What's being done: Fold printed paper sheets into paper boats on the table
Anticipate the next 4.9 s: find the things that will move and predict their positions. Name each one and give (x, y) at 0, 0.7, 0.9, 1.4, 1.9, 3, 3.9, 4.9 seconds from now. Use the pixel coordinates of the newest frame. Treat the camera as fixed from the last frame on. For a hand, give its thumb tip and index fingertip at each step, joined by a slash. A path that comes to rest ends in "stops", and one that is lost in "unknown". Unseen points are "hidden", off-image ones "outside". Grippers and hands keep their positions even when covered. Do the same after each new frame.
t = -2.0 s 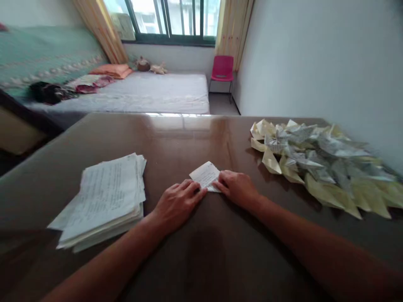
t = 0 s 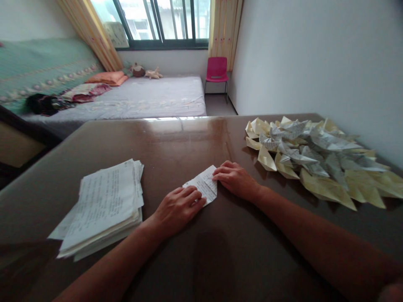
left hand: (201, 205)/(205, 202) (202, 190)/(198, 191) (202, 189)/(200, 186) (202, 190)/(201, 183) (204, 196)/(208, 187) (198, 199)/(199, 193) (192, 183)/(193, 169) (202, 202)/(203, 188)
right hand: (219, 180)/(214, 182) (218, 193)/(211, 191) (218, 195)/(205, 190) (219, 197)/(205, 197) (217, 199)/(206, 196) (215, 191)/(218, 190) (212, 192)/(204, 180) (213, 201)/(205, 184)

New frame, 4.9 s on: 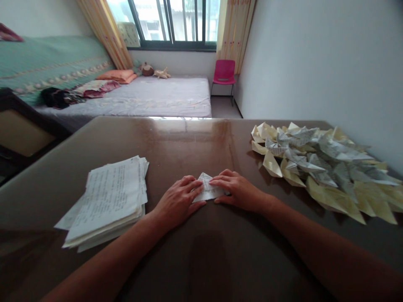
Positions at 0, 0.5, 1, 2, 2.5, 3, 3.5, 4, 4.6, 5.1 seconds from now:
left hand: (204, 203)/(206, 189) (205, 203)/(205, 192) (199, 204)/(203, 189) (196, 201)/(202, 194) (203, 204)/(203, 195) (201, 196)/(202, 194) (196, 188)/(196, 189) (193, 190)/(197, 183) (207, 203)/(212, 191) (206, 203)/(212, 191)
right hand: (216, 203)/(208, 185) (213, 202)/(208, 189) (218, 197)/(212, 187) (218, 196)/(218, 196) (218, 192)/(216, 191) (215, 193)/(213, 186) (217, 182)/(219, 184) (216, 182)/(221, 182) (216, 181)/(221, 182) (220, 200)/(212, 189)

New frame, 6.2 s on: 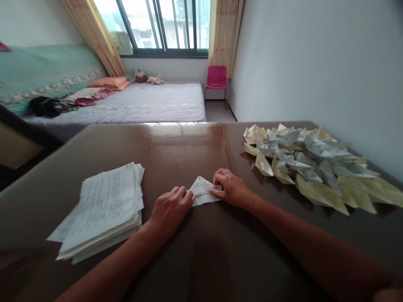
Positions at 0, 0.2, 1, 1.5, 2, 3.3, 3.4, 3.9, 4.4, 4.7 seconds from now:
folded white printed paper: (203, 192) (203, 192) (210, 184) (203, 191) (203, 190) (205, 187) stops
left hand: (192, 197)/(188, 201) (193, 197)/(187, 201) (196, 199)/(199, 184) (193, 197)/(197, 193) (194, 204)/(193, 206) (200, 205)/(207, 195) (200, 206)/(207, 194) (193, 205)/(197, 198) (192, 203)/(194, 202) (194, 198)/(198, 194)
right hand: (212, 191)/(216, 187) (213, 192)/(216, 185) (211, 196)/(206, 192) (214, 191)/(209, 188) (218, 194)/(216, 195) (215, 186)/(213, 183) (214, 193)/(210, 190) (227, 199)/(218, 190) (218, 186)/(220, 180) (220, 188)/(220, 181)

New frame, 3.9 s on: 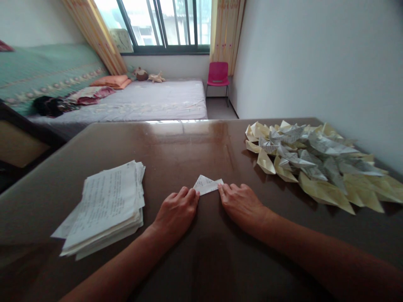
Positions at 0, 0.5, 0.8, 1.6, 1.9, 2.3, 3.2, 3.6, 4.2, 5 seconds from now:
left hand: (194, 203)/(198, 196) (192, 201)/(195, 200) (194, 196)/(199, 192) (201, 199)/(206, 193) (202, 198)/(207, 189) (202, 197)/(207, 188) (204, 199)/(210, 190) (204, 197)/(211, 191) (198, 189)/(199, 172) (202, 189)/(198, 189)
right hand: (228, 197)/(219, 188) (219, 184)/(221, 178) (221, 186)/(221, 179) (218, 192)/(219, 186) (217, 189)/(215, 186) (218, 192)/(210, 190) (213, 182)/(217, 184) (213, 188)/(214, 189) (212, 189)/(212, 188) (212, 190)/(210, 188)

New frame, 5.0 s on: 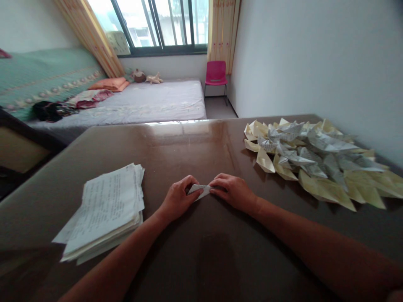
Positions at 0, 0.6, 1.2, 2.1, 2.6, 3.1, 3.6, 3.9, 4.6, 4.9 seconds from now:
folded white printed paper: (200, 190) (202, 181) (196, 189) (206, 194) stops
left hand: (201, 190)/(198, 190) (206, 195)/(208, 189) (203, 196)/(204, 197) (204, 195)/(210, 179) (206, 196)/(209, 184) (208, 200)/(212, 194) (207, 204)/(210, 200) (207, 204)/(210, 199) (208, 201)/(211, 194) (206, 198)/(209, 185)
right hand: (212, 190)/(210, 188) (214, 185)/(220, 192) (209, 194)/(212, 200) (211, 189)/(205, 178) (218, 193)/(213, 187) (219, 187)/(218, 191) (217, 195)/(220, 186) (218, 193)/(220, 192) (222, 200)/(220, 198) (216, 189)/(218, 190)

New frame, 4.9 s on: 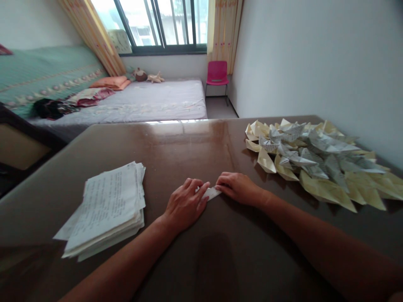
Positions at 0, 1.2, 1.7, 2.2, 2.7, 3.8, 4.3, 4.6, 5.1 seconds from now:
folded white printed paper: (209, 194) (208, 192) (202, 190) (200, 196) (196, 197) (208, 186) (206, 187) (207, 179) (199, 185)
left hand: (207, 197)/(210, 184) (205, 197)/(211, 184) (204, 192)/(205, 177) (207, 193)/(208, 187) (204, 190)/(202, 185) (204, 197)/(207, 194) (203, 197)/(210, 193) (203, 193)/(209, 192) (204, 192)/(199, 176)
right hand: (217, 188)/(219, 189) (218, 187)/(217, 184) (217, 185)/(216, 180) (213, 187)/(213, 183) (211, 190)/(206, 188) (219, 184)/(226, 190) (211, 194)/(208, 190) (216, 185)/(216, 186) (209, 197)/(211, 198)

